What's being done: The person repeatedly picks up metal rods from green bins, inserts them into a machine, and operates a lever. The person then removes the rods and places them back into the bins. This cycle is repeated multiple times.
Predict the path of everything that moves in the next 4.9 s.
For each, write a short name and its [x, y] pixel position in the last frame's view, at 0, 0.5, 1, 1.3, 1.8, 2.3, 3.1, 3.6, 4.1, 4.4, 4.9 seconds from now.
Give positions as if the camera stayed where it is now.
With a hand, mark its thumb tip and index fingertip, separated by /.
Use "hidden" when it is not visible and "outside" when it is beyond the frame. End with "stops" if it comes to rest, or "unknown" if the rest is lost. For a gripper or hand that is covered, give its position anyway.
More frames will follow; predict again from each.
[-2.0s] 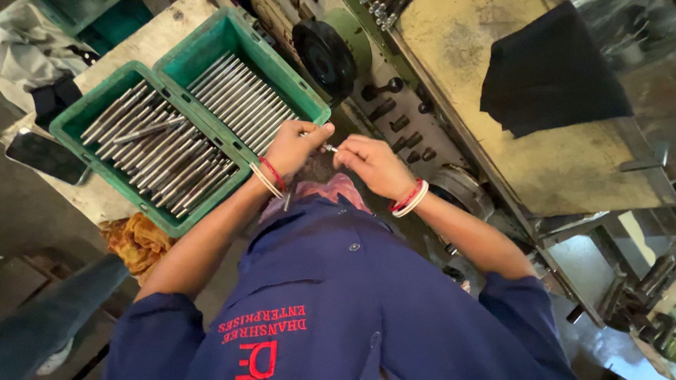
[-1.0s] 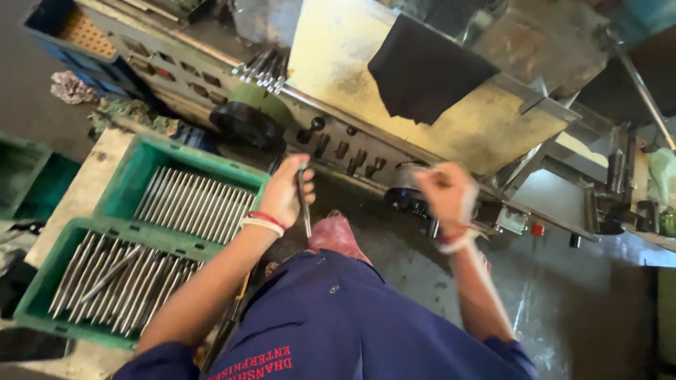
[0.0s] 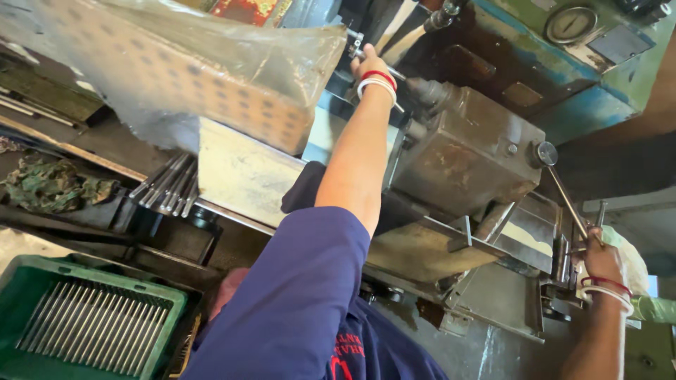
steel rod: [394, 102] hidden hidden hidden [383, 65] [383, 52] [383, 52] [383, 52] hidden hidden hidden
steel rod: [384, 66] [357, 71] [364, 73] [368, 74] [375, 76] [369, 68] [364, 63] [352, 55] [398, 144] [203, 270] [145, 344]
metal dog clamp with bolt: [356, 46] [351, 66] hidden hidden hidden [337, 63] [327, 64] [316, 53] [272, 124] [208, 225] [140, 299]
U-shaped metal snap gauge: [461, 234] [461, 234] [461, 234] [461, 234] [461, 234] [461, 234] [461, 234] [461, 234] [452, 215] [418, 239] outside
steel lever with round hub: [567, 201] [562, 193] [561, 192] [566, 193] [567, 191] [563, 191] [569, 183] [573, 184] [564, 212] stops
left hand: [367, 45]/[364, 53] [379, 65]/[367, 67] [375, 64]/[365, 76] [363, 61]/[357, 74] [358, 59]/[357, 62] [355, 51]/[353, 53] [348, 50]/[357, 46] [346, 38]/[342, 41] [395, 93]/[400, 107] [197, 228]/[236, 239] [125, 308]/[165, 305]
right hand: [593, 223]/[577, 244] [595, 224]/[586, 248] [600, 218]/[588, 247] [605, 219]/[591, 247] [605, 222]/[590, 243] [593, 229]/[584, 251] [590, 224]/[592, 230] [599, 232]/[608, 226] [445, 219]/[460, 209] [421, 235]/[432, 232] [174, 343]/[149, 341]

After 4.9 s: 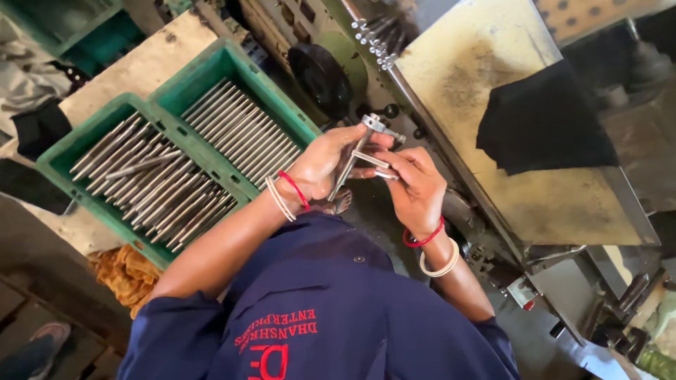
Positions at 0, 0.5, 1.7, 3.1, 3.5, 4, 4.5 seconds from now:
steel rod: [350, 164] [349, 165] [354, 162] [346, 68] [327, 79] hidden hidden
metal dog clamp with bolt: [373, 123] [374, 124] [384, 136] [353, 65] [332, 76] [316, 86] [302, 96]
hex key: [386, 175] [374, 176] [366, 197] [463, 235] [476, 259] [485, 276] [491, 286]
U-shaped metal snap gauge: [370, 165] [362, 161] [360, 174] hidden [623, 185] hidden hidden
left hand: [361, 124]/[384, 141] [365, 123]/[371, 142] [370, 135]/[386, 156] [349, 75]/[350, 92] [332, 90]/[326, 80] unknown
right hand: [387, 171]/[383, 154] [366, 170]/[367, 162] [358, 178]/[359, 168] [489, 212]/[497, 200] [628, 181]/[614, 191] [578, 308]/[569, 302] [510, 292]/[512, 289]

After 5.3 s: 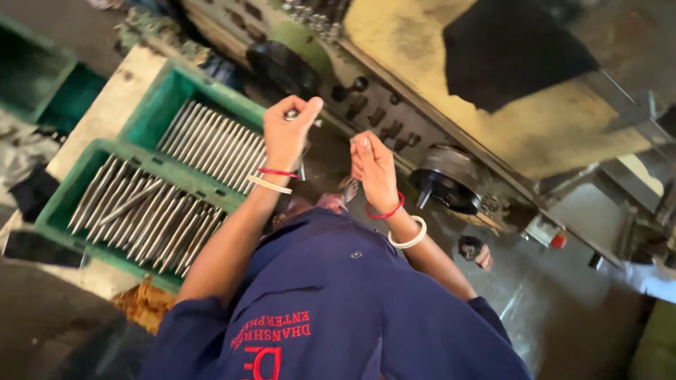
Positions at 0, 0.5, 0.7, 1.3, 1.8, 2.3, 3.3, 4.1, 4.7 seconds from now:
steel rod: [297, 142] [278, 128] [285, 121] [291, 134] [213, 142] [163, 131] hidden hidden hidden
steel rod: [131, 202] [131, 202] [131, 202] [131, 202] [131, 202] [131, 202] [310, 140] [314, 121] [301, 169]
metal dog clamp with bolt: [295, 115] [279, 127] [287, 121] [201, 129] [130, 135] [85, 185] [288, 123] [317, 119] [320, 136]
hex key: [355, 140] [312, 156] hidden hidden hidden hidden hidden [351, 151] [377, 116]
left hand: [315, 101]/[307, 121] [299, 108]/[287, 120] [303, 101]/[290, 119] [238, 95]/[241, 118] [122, 141]/[133, 148] [71, 191]/[87, 191] [285, 109]/[296, 116] [337, 111]/[325, 102] [339, 123]/[331, 148]
right hand: [363, 140]/[354, 154] [321, 125]/[315, 144] [322, 122]/[316, 139] [278, 138]/[282, 139] [232, 131]/[223, 127] [170, 143]/[162, 134] [329, 152]/[337, 148] [353, 156]/[356, 159] [352, 158]/[353, 147]

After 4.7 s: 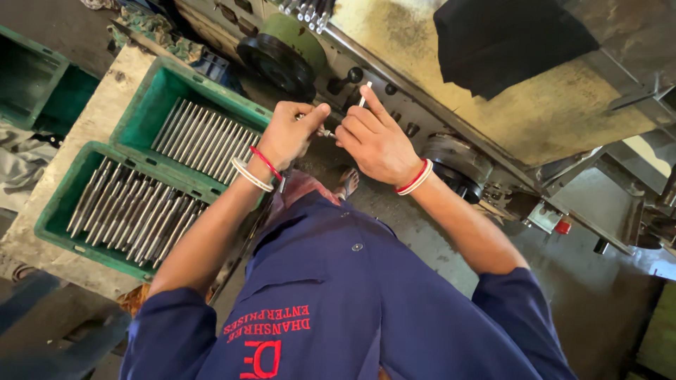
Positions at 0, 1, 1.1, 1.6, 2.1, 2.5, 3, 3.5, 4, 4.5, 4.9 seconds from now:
steel rod: [292, 156] [292, 168] [293, 171] [261, 154] [251, 136] outside [522, 9] [528, 46] [531, 48] [518, 44] [510, 41]
metal dog clamp with bolt: [307, 121] [294, 170] [293, 171] [242, 130] [237, 98] outside hidden hidden hidden hidden hidden
hex key: [363, 97] [312, 188] [309, 190] [439, 190] [556, 190] [641, 190] hidden hidden hidden hidden hidden
left hand: [326, 107]/[320, 134] [315, 158]/[295, 170] [315, 161]/[296, 172] [233, 111]/[243, 120] [223, 89]/[236, 83] outside outside [535, 42]/[533, 42] [525, 45]/[525, 45] [555, 1]/[552, 10] outside
right hand: [340, 143]/[341, 131] [308, 199]/[329, 204] [307, 200]/[325, 209] [362, 164]/[384, 184] [434, 212]/[439, 215] [639, 190]/[649, 194] outside outside outside outside outside

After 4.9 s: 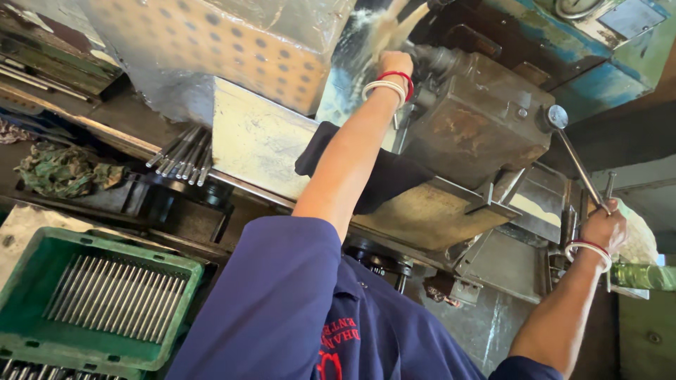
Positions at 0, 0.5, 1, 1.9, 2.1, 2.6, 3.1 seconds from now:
steel rod: hidden hidden [392, 44] [391, 44] [392, 45] [370, 43] hidden
steel rod: [395, 116] [395, 104] [401, 88] [394, 92] [396, 91] hidden hidden
steel lever with round hub: [582, 166] [585, 163] [583, 157] [585, 148] [586, 146] [577, 142] [573, 141]
left hand: [406, 49]/[407, 46] [389, 42]/[386, 42] [383, 31]/[381, 38] [368, 22]/[384, 30] [373, 25]/[374, 36] [374, 33]/[377, 34] [377, 40]/[374, 40]
right hand: [617, 198]/[600, 206] [618, 196]/[606, 203] [619, 195]/[606, 211] [622, 197]/[608, 214] [625, 196]/[609, 212] stops

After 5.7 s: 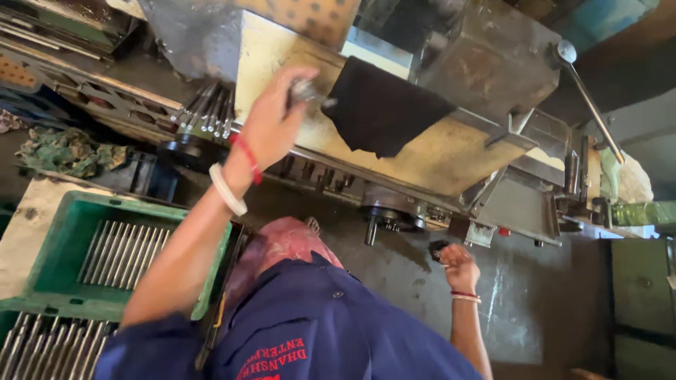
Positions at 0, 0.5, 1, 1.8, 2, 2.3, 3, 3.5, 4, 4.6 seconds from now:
steel rod: [299, 95] [194, 223] [153, 256] [160, 252] [158, 259] [130, 240] [121, 263] [126, 249] [145, 230] [171, 224]
metal dog clamp with bolt: [305, 91] [196, 225] [154, 259] [159, 256] [155, 263] [126, 244] [94, 269] [5, 311] [8, 364] [37, 333]
hex key: hidden hidden [206, 265] [208, 262] [190, 248] [176, 246] [144, 240] [123, 236] [145, 208] hidden
left hand: [302, 110]/[310, 75] [211, 206]/[208, 223] [161, 236]/[166, 249] [165, 234]/[164, 249] [159, 236]/[157, 255] [128, 219]/[133, 238] [109, 253]/[117, 264] outside/[9, 312] [10, 367]/[14, 368] [33, 342]/[45, 337]
right hand: [451, 248]/[442, 245] [238, 219]/[240, 231] [189, 239]/[197, 257] [198, 236]/[205, 252] [190, 237]/[196, 252] [168, 226]/[171, 243] [142, 257]/[157, 262] [143, 241]/[129, 239] [162, 207]/[145, 206] [211, 204]/[209, 203]

